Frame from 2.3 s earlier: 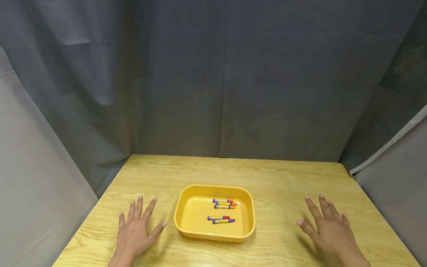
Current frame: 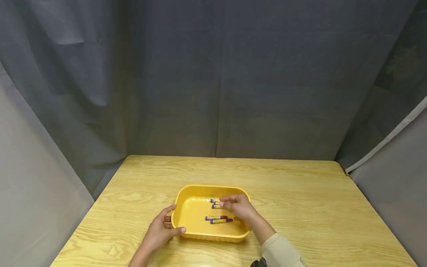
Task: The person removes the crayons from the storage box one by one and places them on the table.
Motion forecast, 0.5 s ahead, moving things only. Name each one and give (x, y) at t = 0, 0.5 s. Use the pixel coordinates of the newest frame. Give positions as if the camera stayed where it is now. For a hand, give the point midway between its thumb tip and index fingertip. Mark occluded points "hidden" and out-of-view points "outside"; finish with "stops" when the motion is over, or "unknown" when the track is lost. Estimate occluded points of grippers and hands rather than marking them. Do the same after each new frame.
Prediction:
right hand: (226, 200) (224, 212)

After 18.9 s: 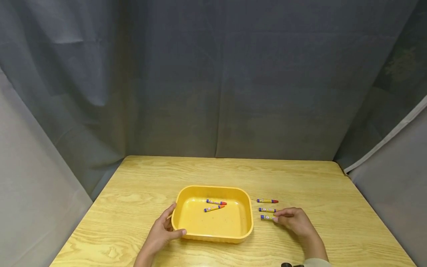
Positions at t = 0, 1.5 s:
right hand: (278, 215) (250, 196)

